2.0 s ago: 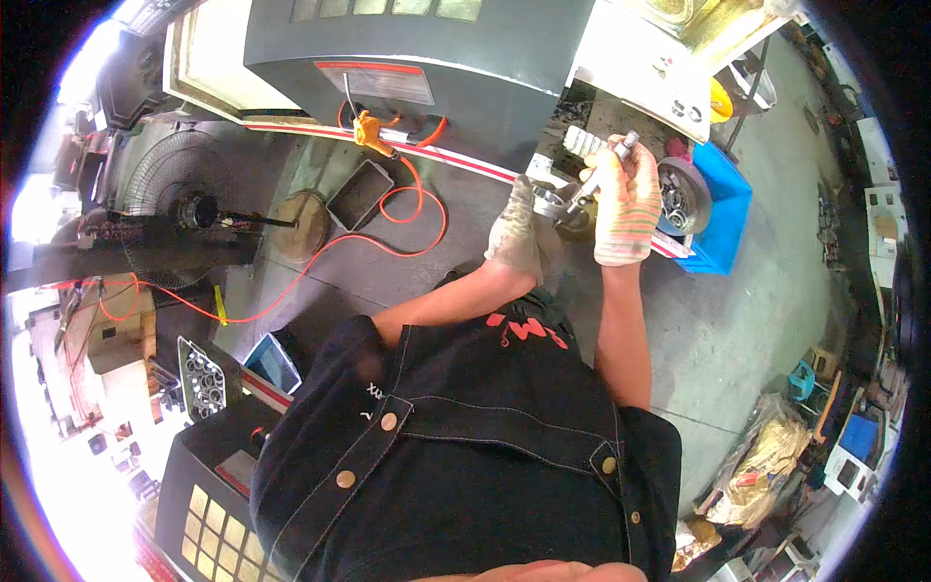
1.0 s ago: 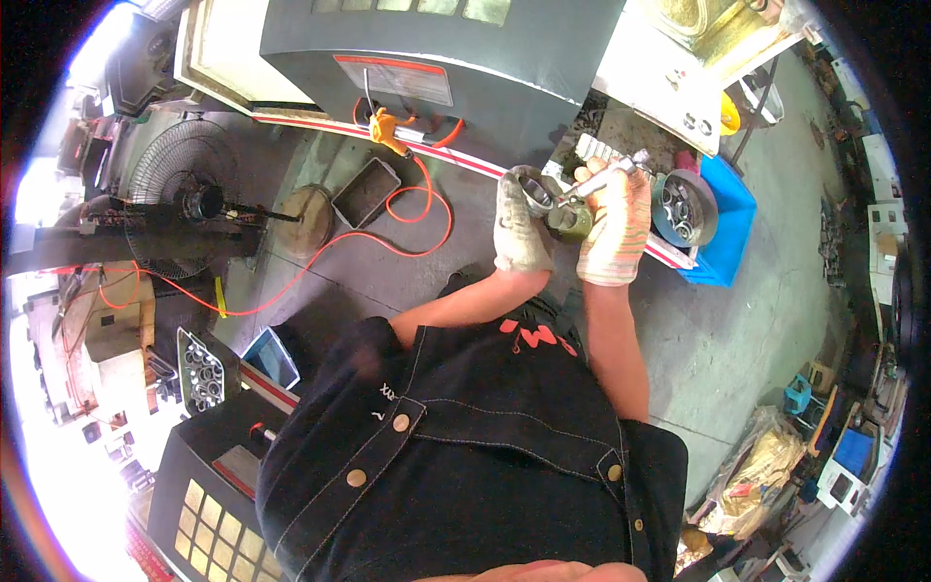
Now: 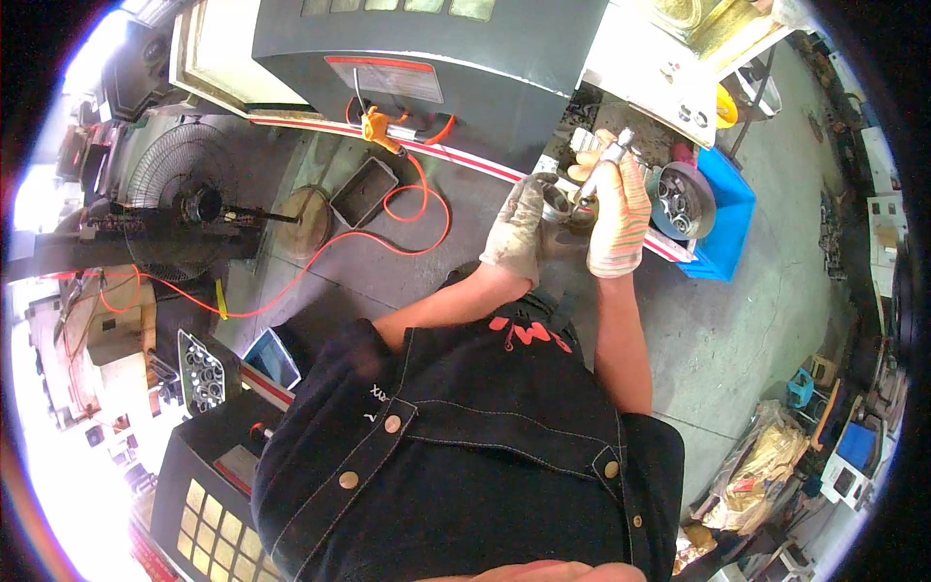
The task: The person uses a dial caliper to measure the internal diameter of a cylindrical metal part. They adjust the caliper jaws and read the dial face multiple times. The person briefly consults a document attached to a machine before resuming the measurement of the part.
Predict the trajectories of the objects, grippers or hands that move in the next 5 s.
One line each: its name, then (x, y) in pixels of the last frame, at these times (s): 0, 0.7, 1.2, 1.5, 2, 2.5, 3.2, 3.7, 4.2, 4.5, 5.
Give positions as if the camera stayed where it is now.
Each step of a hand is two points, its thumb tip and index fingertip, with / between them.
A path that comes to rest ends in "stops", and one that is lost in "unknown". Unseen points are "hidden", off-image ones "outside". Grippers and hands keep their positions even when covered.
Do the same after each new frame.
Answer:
silver metal ring: (556, 202) (558, 202) (558, 204) (553, 210) (548, 210) (537, 200) (534, 206) (541, 206) (540, 212) stops
micrometer with silver barrel: (592, 180) (600, 184) (597, 184) (598, 191) (596, 193) (581, 182) (576, 186) (584, 186) (582, 190) (579, 194) (580, 203)
left hand: (533, 188)/(554, 180) (528, 178)/(564, 179) (540, 189)/(556, 175) (567, 227)/(563, 187) (566, 225)/(558, 191) (549, 210)/(548, 184) (549, 214)/(547, 194) (552, 213)/(551, 192) (552, 218)/(546, 193) (551, 223)/(541, 193) (557, 231)/(543, 196)
right hand: (610, 166)/(601, 137) (620, 163)/(619, 146) (614, 172)/(610, 150) (612, 170)/(607, 148) (626, 182)/(623, 161) (586, 163)/(584, 138) (584, 162)/(573, 149) (581, 167)/(581, 150) (586, 170)/(591, 149) (599, 177)/(604, 158) (618, 187)/(599, 174)

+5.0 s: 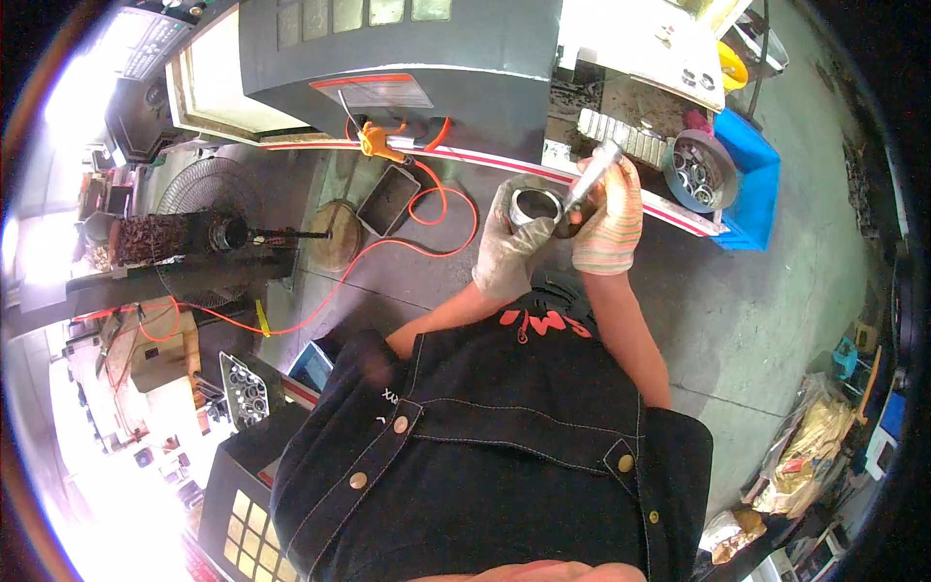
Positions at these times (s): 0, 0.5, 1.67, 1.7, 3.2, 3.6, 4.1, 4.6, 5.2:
left hand: (555, 222)/(539, 187) (530, 213)/(538, 186) (548, 215)/(549, 185) (552, 215)/(550, 185) (549, 202)/(548, 193) (543, 200)/(550, 188) (547, 202)/(546, 188) stops
right hand: (617, 166)/(597, 155) (573, 203)/(587, 158) (582, 179)/(568, 158) (582, 178)/(568, 158) (601, 165)/(579, 149) (601, 162)/(585, 142) (610, 159)/(586, 148) (606, 159)/(593, 146) (606, 163)/(584, 149)

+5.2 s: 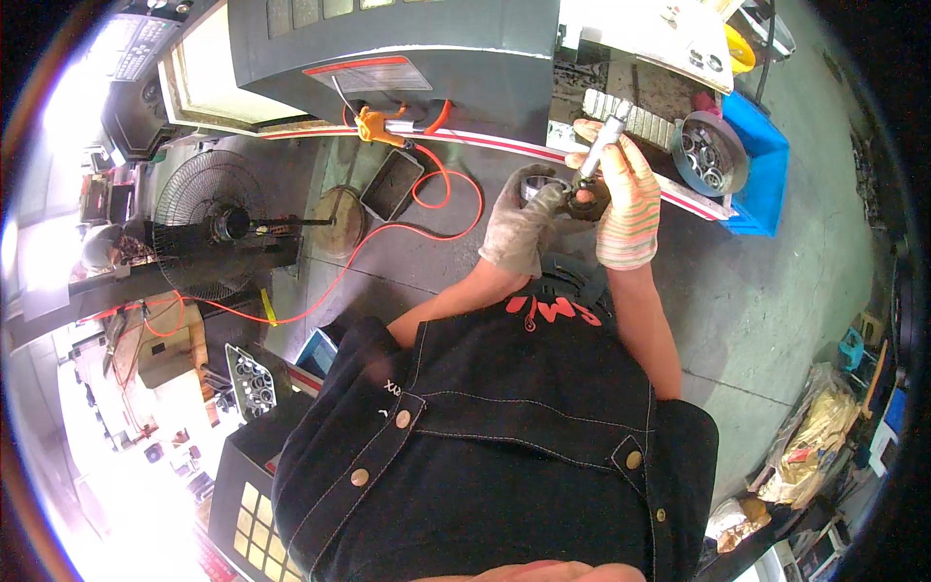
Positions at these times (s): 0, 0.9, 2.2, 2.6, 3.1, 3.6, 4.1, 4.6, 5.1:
silver metal ring: (541, 186) (542, 189) (549, 196) (547, 197) (546, 196) (544, 191) (559, 212) (556, 199) (559, 200)
left hand: (558, 185)/(553, 170) (560, 188)/(552, 174) (565, 203)/(558, 180) (563, 203)/(559, 185) (564, 199)/(562, 178) (549, 194)/(564, 181) (548, 192)/(566, 188) (531, 171)/(560, 182) (534, 169)/(563, 186)
right hand: (614, 144)/(590, 129) (619, 146)/(593, 131) (613, 149)/(580, 142) (613, 148)/(581, 144) (619, 147)/(585, 140) (611, 143)/(577, 136) (605, 150)/(579, 143) (619, 157)/(595, 142) (627, 166)/(601, 151)

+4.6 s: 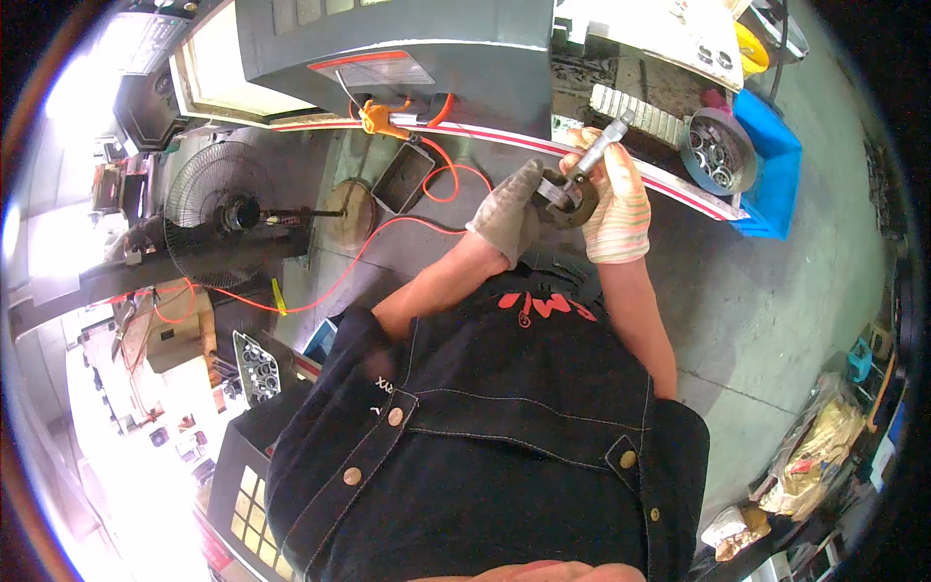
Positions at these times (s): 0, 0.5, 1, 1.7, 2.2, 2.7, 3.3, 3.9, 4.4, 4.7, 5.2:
silver metal ring: (554, 192) (557, 192) (561, 197) (545, 196) (549, 198) (549, 200) (548, 202) (547, 209) (546, 218) stops
micrometer with silver barrel: (586, 164) (591, 172) (589, 170) (585, 173) (591, 178) (592, 179) (587, 181) (584, 184) stops
left hand: (529, 163)/(559, 174) (532, 162)/(563, 179) (546, 179)/(555, 169) (563, 216)/(543, 164) (570, 214)/(548, 166) (564, 211)/(555, 180) (540, 209)/(556, 185) (534, 210)/(555, 196) (535, 217)/(555, 201) stops
right hand: (616, 149)/(593, 134) (624, 158)/(599, 143) (623, 157)/(598, 142) (626, 159)/(594, 138) (637, 167)/(600, 143) (634, 168)/(605, 145) (631, 167)/(594, 145) (623, 167)/(587, 152) stops

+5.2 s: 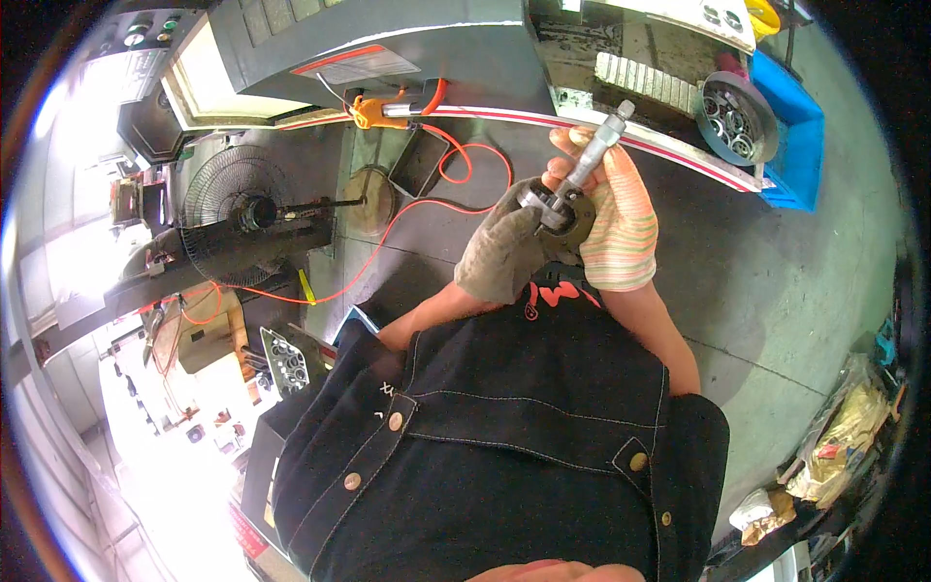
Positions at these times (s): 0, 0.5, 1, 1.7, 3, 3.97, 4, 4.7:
silver metal ring: (544, 207) (546, 210) (547, 208) (546, 207) (545, 211) (563, 220) stops
left hand: (528, 210)/(556, 184) (529, 214)/(557, 188) (531, 211)/(557, 186) (535, 209)/(558, 185) (534, 213)/(558, 191) (546, 217)/(571, 190) stops

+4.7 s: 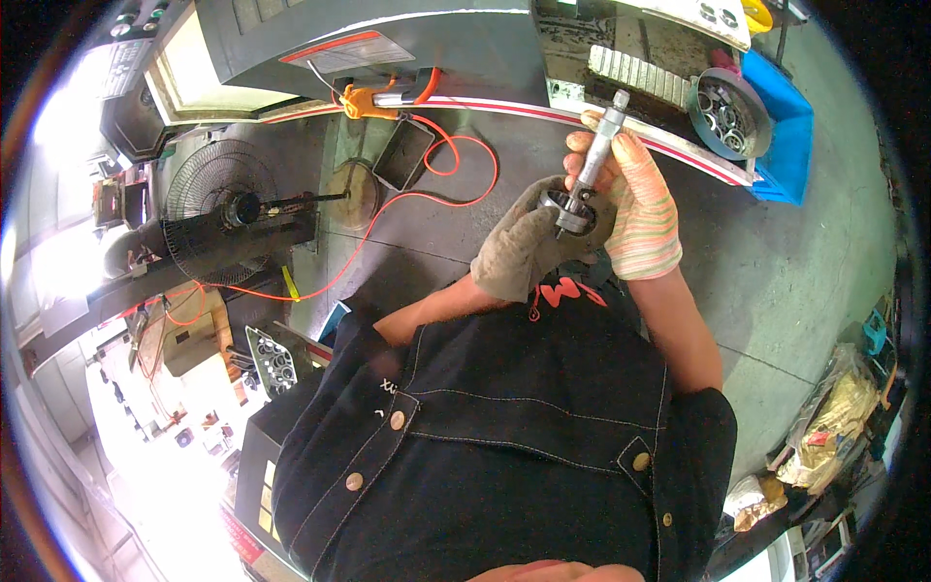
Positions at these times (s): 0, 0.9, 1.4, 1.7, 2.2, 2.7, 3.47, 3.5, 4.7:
silver metal ring: (567, 212) (569, 209) (565, 214) (558, 200) (548, 188) (540, 185) (519, 161) (520, 158) (731, 69)
micrometer with silver barrel: (589, 172) (592, 171) (589, 175) (594, 169) (590, 164) (584, 162) (568, 150) (568, 147) (759, 50)
left hand: (545, 210)/(577, 183) (551, 207)/(577, 178) (557, 212)/(574, 180) (555, 208)/(558, 179) (554, 196)/(546, 164) (550, 193)/(537, 159) (531, 171)/(530, 140) (531, 171)/(529, 140) (749, 68)/(716, 52)
right hand: (626, 140)/(592, 118) (623, 142)/(600, 121) (617, 142)/(593, 117) (622, 136)/(601, 115) (616, 133)/(604, 118) (616, 135)/(602, 117) (604, 131)/(593, 116) (604, 129)/(592, 114) (773, 38)/(748, 22)

